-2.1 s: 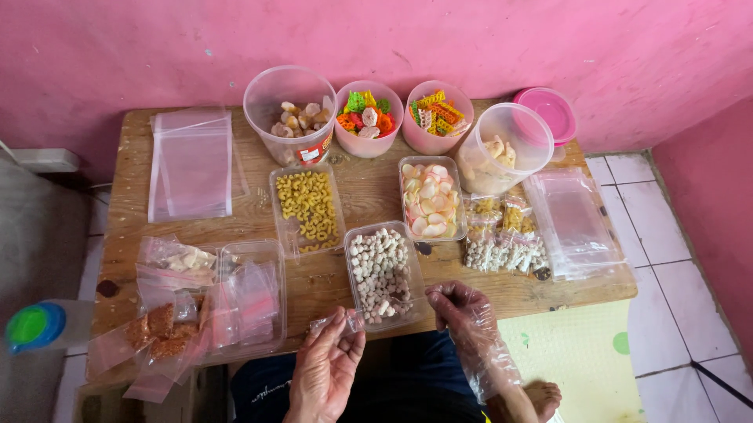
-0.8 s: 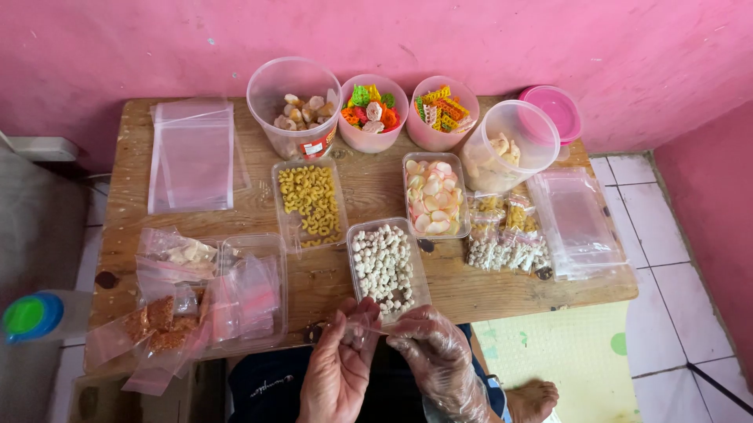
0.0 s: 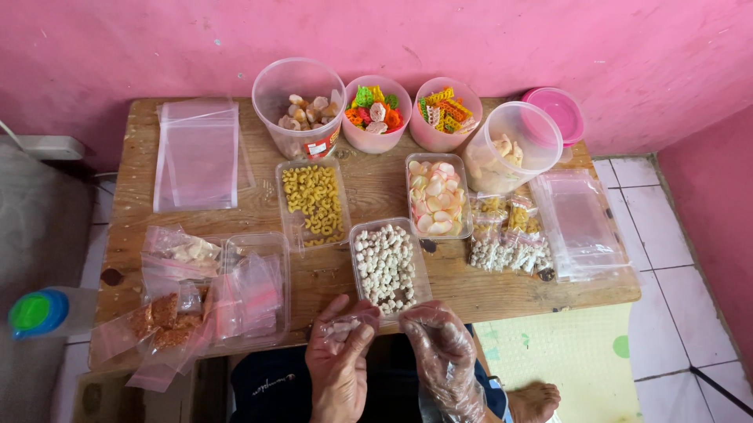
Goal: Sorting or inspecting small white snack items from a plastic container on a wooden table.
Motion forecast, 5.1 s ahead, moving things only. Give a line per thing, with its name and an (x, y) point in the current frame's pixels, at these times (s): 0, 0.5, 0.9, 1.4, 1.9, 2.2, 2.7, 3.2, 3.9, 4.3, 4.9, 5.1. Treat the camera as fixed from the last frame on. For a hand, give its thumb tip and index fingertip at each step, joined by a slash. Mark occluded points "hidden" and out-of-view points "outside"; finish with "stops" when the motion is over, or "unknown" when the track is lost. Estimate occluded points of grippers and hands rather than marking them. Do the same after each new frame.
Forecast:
small clear zip bag: (349, 329) (326, 324) (329, 317) (340, 313) (355, 313) (361, 318) (365, 328) (365, 326) (370, 327) (365, 311) stops
small clear plastic spoon: (386, 317) (410, 298) (404, 302) (405, 303) (386, 312) (388, 311) (394, 314) (403, 316) (390, 322) (400, 309) stops
left hand: (369, 328)/(347, 301) (344, 323)/(319, 300) (339, 315)/(320, 300) (345, 315)/(330, 298) (334, 311)/(346, 292) (349, 318)/(354, 294) (353, 322)/(366, 308) (352, 319)/(365, 309) (354, 312)/(371, 295) (329, 298)/(365, 288) (343, 304)/(365, 299) (343, 306)/(358, 288)
right hand: (407, 323)/(406, 321) (430, 293)/(429, 290) (417, 295)/(420, 289) (428, 289)/(434, 285) (403, 313)/(406, 307) (401, 316)/(407, 314) (412, 317)/(418, 315) (424, 321)/(430, 317) (403, 331)/(403, 321) (424, 313)/(423, 313) (418, 318)/(418, 314) (418, 316)/(420, 316)

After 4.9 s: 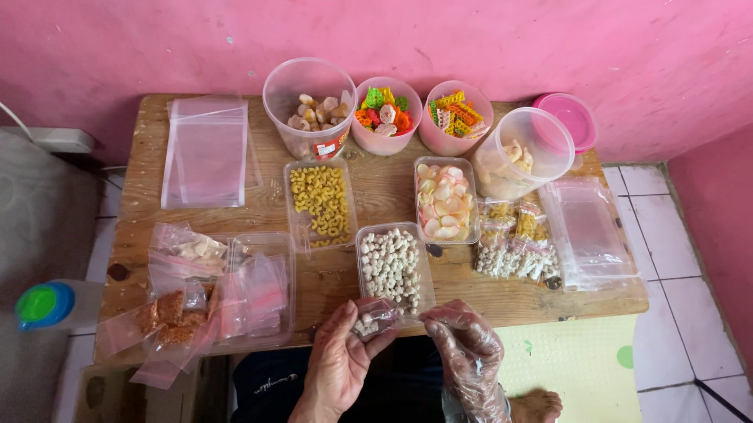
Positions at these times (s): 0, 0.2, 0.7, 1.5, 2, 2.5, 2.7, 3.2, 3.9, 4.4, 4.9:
small clear zip bag: (373, 320) (371, 318) (374, 319) (365, 321) (346, 325) (347, 330) (345, 329) (350, 319) (361, 331) (363, 336) (369, 325)
small clear plastic spoon: (407, 317) (406, 315) (403, 318) (436, 305) (416, 296) (415, 301) (417, 300) (418, 303) (428, 307) (419, 313) (404, 317)
left hand: (351, 307)/(373, 301) (351, 309)/(366, 290) (380, 328)/(378, 303) (351, 316)/(356, 295) (329, 307)/(340, 306) (329, 311)/(337, 311) (327, 310)/(341, 312) (360, 334)/(349, 303) (387, 353)/(370, 306) (388, 350)/(373, 313) (381, 344)/(370, 303)
right hand: (428, 323)/(427, 320) (428, 322)/(429, 322) (421, 322)/(418, 323) (456, 300)/(460, 302) (431, 298)/(433, 287) (427, 298)/(431, 294) (433, 295)/(439, 290) (444, 290)/(450, 286) (456, 293)/(463, 289) (445, 296)/(454, 292) (425, 315)/(430, 316)

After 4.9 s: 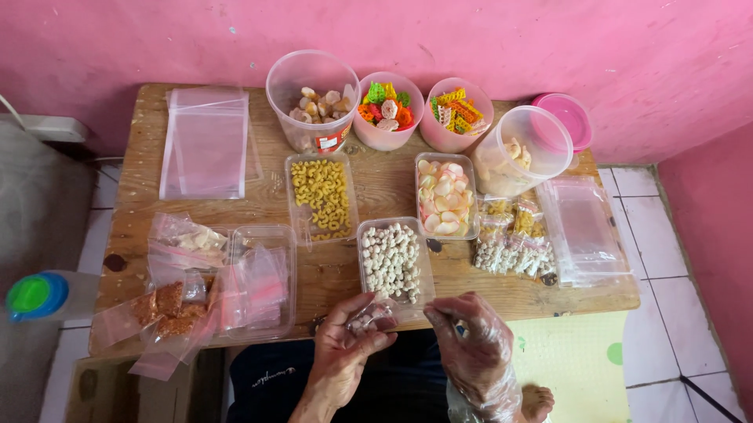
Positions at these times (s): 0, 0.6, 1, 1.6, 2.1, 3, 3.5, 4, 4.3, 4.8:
small clear zip bag: (371, 318) (375, 322) (374, 316) (367, 314) (343, 315) (357, 317) (365, 310) (375, 309) stops
small clear plastic spoon: (408, 309) (410, 315) (415, 317) (447, 290) (415, 276) (419, 292) (415, 292) (420, 301) stops
left hand: (383, 337)/(372, 296) (398, 338)/(386, 300) (382, 324)/(381, 298) (392, 331)/(373, 289) (371, 328)/(347, 287) (382, 327)/(367, 297) (387, 320)/(379, 293) (374, 309)/(373, 277) (371, 308)/(370, 280) (379, 311)/(375, 281)
right hand: (429, 308)/(434, 307) (429, 319)/(435, 317) (431, 316)/(439, 316) (466, 296)/(486, 294) (419, 283)/(421, 283) (438, 283)/(451, 280) (433, 282)/(443, 279) (437, 296)/(444, 301) stops

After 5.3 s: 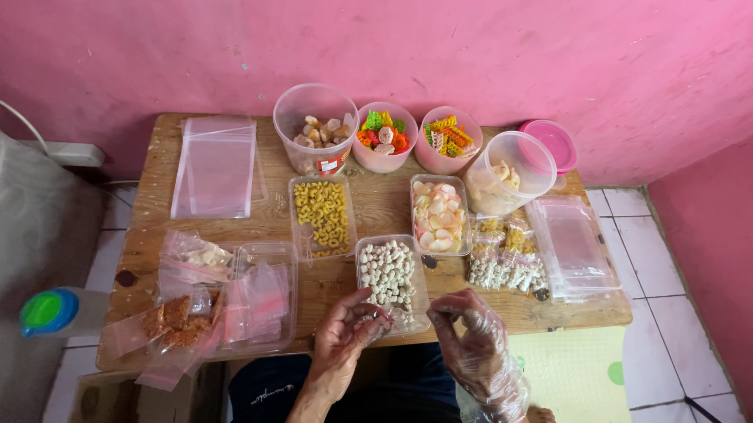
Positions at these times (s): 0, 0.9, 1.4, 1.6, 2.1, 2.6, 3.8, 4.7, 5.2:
small clear zip bag: (369, 324) (364, 320) (353, 316) (350, 318) (356, 320) (359, 323) (369, 323) stops
left hand: (376, 324)/(369, 292) (370, 320)/(363, 289) (369, 323)/(355, 292) (374, 333)/(357, 297) (375, 332)/(367, 305) (377, 332)/(371, 309) (373, 323)/(372, 297) stops
right hand: (431, 310)/(433, 313) (441, 303)/(442, 308) (424, 300)/(423, 298) (420, 297)/(424, 298) (438, 293)/(446, 292) (429, 296)/(436, 297) (426, 301)/(430, 303) (440, 306)/(441, 312) (443, 311)/(443, 319)

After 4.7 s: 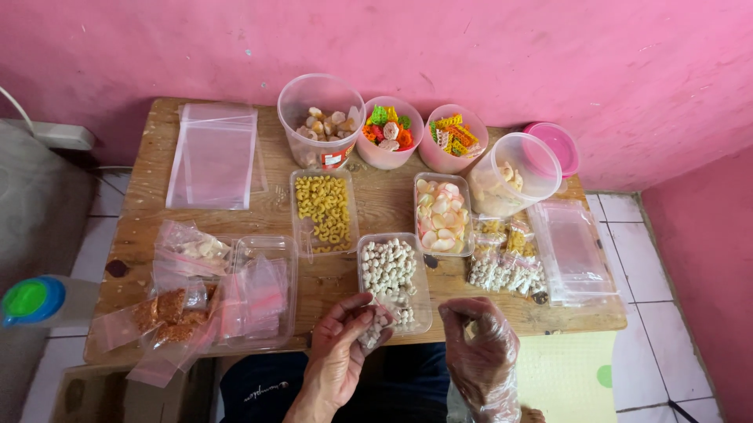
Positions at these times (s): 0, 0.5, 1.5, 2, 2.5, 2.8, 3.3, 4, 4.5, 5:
small clear zip bag: (374, 325) (373, 327) (374, 329) (373, 329) (371, 332) (370, 335) (373, 337) (375, 336) (355, 330) (347, 324)
small clear plastic spoon: (424, 309) (425, 312) (415, 316) (414, 316) (407, 312) (411, 313) (420, 320) (412, 320) (415, 299) (409, 304)
left hand: (371, 315)/(368, 298) (372, 318)/(368, 298) (374, 322)/(368, 301) (374, 321)/(368, 299) (376, 319)/(372, 305) (370, 316)/(373, 309) (371, 313)/(374, 314) (375, 315)/(374, 313) (349, 309)/(353, 309) (371, 343)/(350, 299)
right hand: (445, 307)/(446, 313) (449, 313)/(449, 321) (437, 316)/(437, 321) (436, 316)/(436, 321) (428, 312)/(430, 317) (433, 314)/(435, 315) (443, 318)/(447, 323) (435, 317)/(436, 321) (428, 297)/(428, 297) (424, 300)/(430, 297)

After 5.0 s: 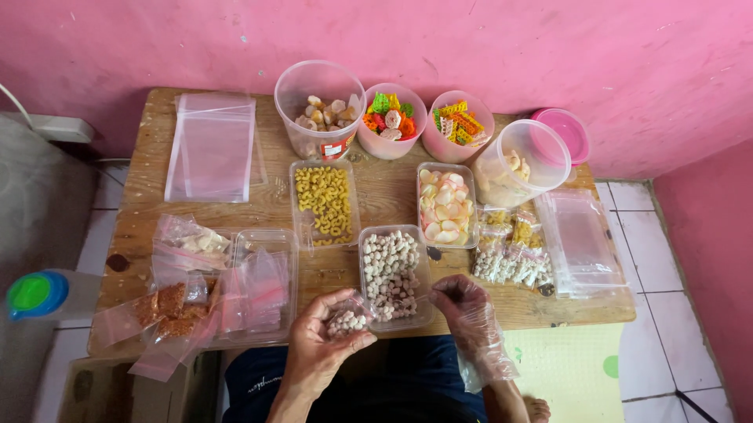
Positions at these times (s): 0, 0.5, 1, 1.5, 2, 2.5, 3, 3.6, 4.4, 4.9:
small clear zip bag: (349, 320) (363, 323) (369, 335) (367, 324) (369, 326) (377, 329) (379, 330) (379, 333) (375, 329) (374, 329)
small clear plastic spoon: (413, 298) (425, 300) (425, 300) (434, 298) (429, 302) (412, 311) (416, 313) stops
left hand: (373, 338)/(352, 293) (387, 342)/(373, 300) (368, 316)/(361, 313) (398, 340)/(369, 307) (393, 333)/(381, 295) (401, 337)/(391, 300) (403, 337)/(390, 300) (393, 330)/(390, 306) stops
right hand: (428, 294)/(434, 291) (446, 291)/(455, 289) (445, 293)/(454, 292) (455, 291)/(464, 290) (452, 293)/(462, 293) (430, 308)/(433, 309) (437, 310)/(440, 313) (441, 309)/(436, 309) (443, 310)/(438, 311) (436, 313)/(435, 314)

